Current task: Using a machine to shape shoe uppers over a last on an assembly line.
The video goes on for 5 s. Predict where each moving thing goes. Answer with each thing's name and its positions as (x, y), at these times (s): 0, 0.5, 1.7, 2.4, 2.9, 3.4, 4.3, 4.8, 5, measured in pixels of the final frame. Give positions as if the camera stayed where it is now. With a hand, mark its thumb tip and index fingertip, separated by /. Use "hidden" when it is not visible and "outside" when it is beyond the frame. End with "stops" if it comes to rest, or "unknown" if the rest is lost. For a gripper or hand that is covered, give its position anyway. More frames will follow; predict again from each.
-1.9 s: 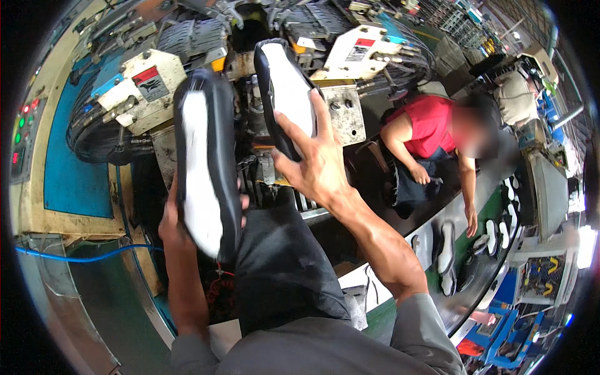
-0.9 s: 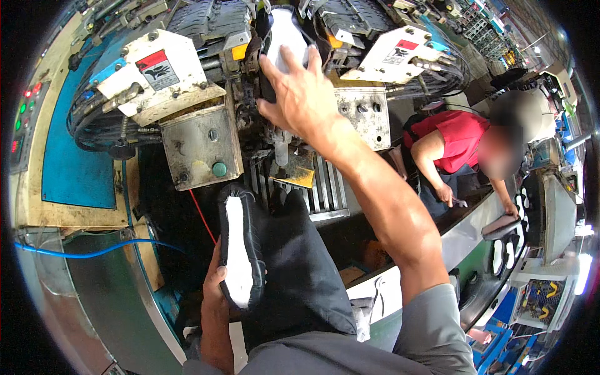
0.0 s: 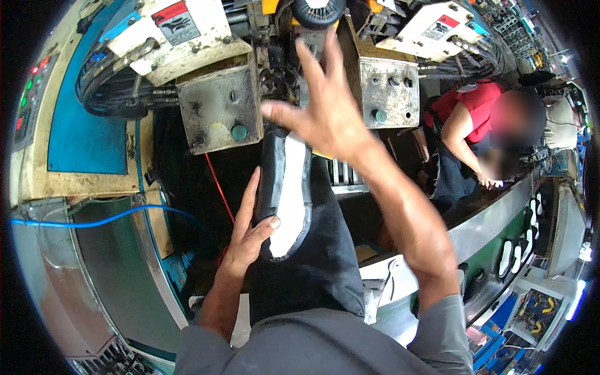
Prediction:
black shoe on last with white insole: (286, 195) (262, 230) hidden hidden hidden (99, 221) stops
black shoe on last with white insole: hidden (432, 298) (432, 298) (421, 292) (346, 279) (341, 283) (341, 283) (340, 262) (339, 260)
left hand: (277, 221)/(259, 170) (252, 277)/(235, 230) (289, 212)/(291, 196) (382, 257)/(387, 235) (354, 249)/(355, 224) (337, 251)/(345, 227) (338, 237)/(347, 227) (326, 220)/(330, 212) (323, 209)/(322, 207)
right hand: (269, 99)/(297, 48) (275, 245)/(267, 225) (415, 315)/(424, 313) (430, 296)/(416, 285) (366, 265)/(347, 249) (356, 259)/(355, 240) (337, 269)/(353, 241) (333, 304)/(331, 288) (337, 303)/(335, 285)

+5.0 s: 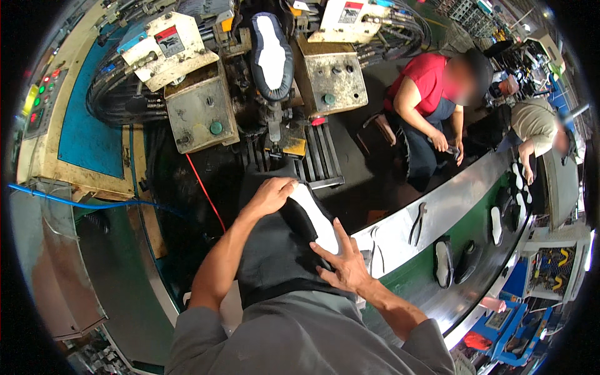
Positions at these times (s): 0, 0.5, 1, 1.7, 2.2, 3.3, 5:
black shoe on last with white insole: (271, 54) (265, 54) (183, 162) (228, 175) (256, 168) (288, 207) (260, 213)
black shoe on last with white insole: (311, 220) (335, 109) (270, 44) (257, 22) (250, 12) hidden hidden
metal lasting pliers: (376, 249) (376, 249) (376, 249) hidden hidden (381, 241) (303, 214)
left hand: (291, 180)/(290, 181) (251, 46)/(262, 49) (172, 186)/(190, 162) (220, 195)/(225, 173) (246, 186)/(247, 168) (276, 223)/(266, 204) (269, 242)/(253, 211)
right hand: (321, 269)/(313, 246) (329, 171)/(326, 131) (270, 89)/(263, 57) (242, 60)/(244, 28) (237, 36)/(239, 12) (381, 245)/(383, 239) (304, 230)/(313, 233)

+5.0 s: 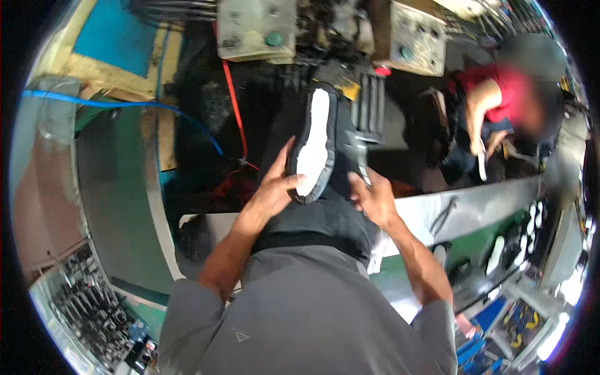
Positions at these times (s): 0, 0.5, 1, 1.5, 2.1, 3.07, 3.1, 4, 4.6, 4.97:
black shoe on last with white insole: (315, 142) (107, 154) (115, 122) stops
black shoe on last with white insole: hidden outside outside outside outside (329, 161) (323, 160) (117, 147) stops
black shoe on last with white insole: (440, 256) (440, 256) (440, 256) (440, 256) (440, 256) (440, 256) (440, 256) (440, 256) (427, 268) (441, 255)
metal lasting pliers: (360, 161) (357, 170) (367, 167) (371, 161) (375, 158) (355, 147) (356, 148) (392, 219) (412, 222) (412, 222)
left hand: (305, 179)/(296, 139) (139, 157)/(123, 150) (234, 41)/(239, 38) outside outside (313, 185)/(307, 145) (309, 185)/(303, 146) (171, 128)/(166, 112) (332, 154)/(341, 133) (403, 231)/(415, 201)
right hand: (347, 178)/(353, 185) (353, 173)/(351, 178) (346, 173)/(344, 179) (345, 169)/(343, 177) (347, 170)/(346, 174) (361, 173)/(369, 164) (364, 175)/(371, 166) (393, 225)/(400, 223) (408, 277)/(429, 269) (416, 250)/(414, 240)

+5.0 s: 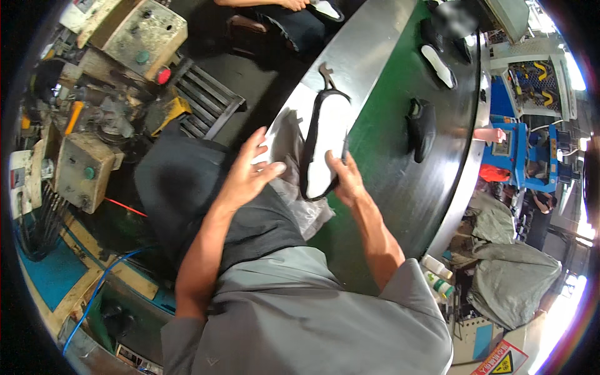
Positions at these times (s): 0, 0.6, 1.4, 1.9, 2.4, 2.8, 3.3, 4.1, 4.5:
black shoe on last with white insole: (325, 143) (160, 222) (147, 249) (145, 241) (174, 214) (179, 205) (165, 202) (175, 178) (38, 107)
left hand: (275, 167)/(261, 131) (190, 217)/(188, 188) (158, 194)/(152, 172) (159, 197)/(152, 172) (167, 181)/(168, 160) (201, 194)/(176, 174) (192, 197)/(182, 178) (152, 151)/(158, 146) (159, 150)/(151, 145)
right hand: (328, 153)/(325, 144) (228, 183)/(232, 176) (170, 211)/(162, 166) (167, 200)/(159, 157) (179, 182)/(176, 146) (212, 194)/(210, 161) (229, 231)/(197, 205) (224, 218)/(195, 197) (75, 133)/(57, 109)

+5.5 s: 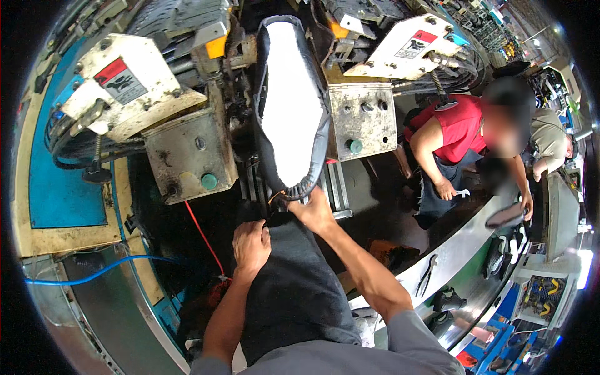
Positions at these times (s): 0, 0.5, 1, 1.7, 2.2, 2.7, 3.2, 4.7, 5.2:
black shoe on last with white insole: (290, 108) (286, 109) (293, 101) (277, 32) outside (290, 95) stops
black shoe on last with white insole: (441, 323) (441, 323) (441, 323) (441, 323) (441, 323) (441, 323) (441, 323) (322, 331) (330, 351)
left hand: (267, 230)/(264, 221) (266, 231)/(264, 223) (270, 226)/(267, 220) (267, 225)/(266, 219) (270, 224)/(268, 217) (268, 221)/(268, 215) (248, 206)/(249, 199) (307, 321)/(301, 287) (317, 305)/(318, 277)
right hand: (285, 193)/(294, 165) (275, 181)/(288, 151) (288, 173)/(309, 112) (247, 89)/(253, 40) (234, 46)/(246, 12) (328, 242)/(327, 221) (405, 350)/(409, 354) (344, 312)/(339, 315) (312, 316)/(330, 278)

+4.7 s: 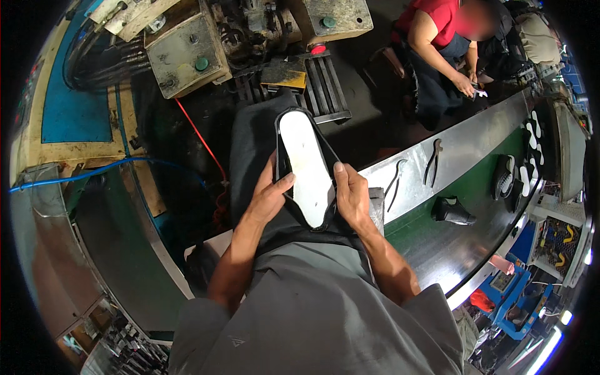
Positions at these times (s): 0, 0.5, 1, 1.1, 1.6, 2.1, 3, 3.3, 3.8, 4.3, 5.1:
black shoe on last with white insole: outside outside outside outside outside outside outside outside outside (181, 119) (236, 104)
black shoe on last with white insole: (306, 169) (305, 174) (304, 179) (304, 178) (318, 175) (316, 179) (315, 153) (333, 148) outside outside outside
left hand: (294, 173)/(288, 143) (293, 128)/(297, 110) (294, 135)/(299, 115) (293, 140)/(303, 116) (298, 130)/(306, 111) (312, 152)/(301, 131) (286, 112)/(287, 111) (257, 62)/(263, 65) (194, 3)/outside (159, 130)/(198, 117) (214, 109)/(233, 102)
right hand: (336, 167)/(333, 179) (295, 155)/(311, 116) (306, 160)/(312, 118) (314, 151)/(315, 114) (313, 143)/(317, 110) (318, 156)/(326, 136) (327, 215)/(314, 186) (336, 200)/(334, 166) (290, 21)/outside (238, 15)/outside outside

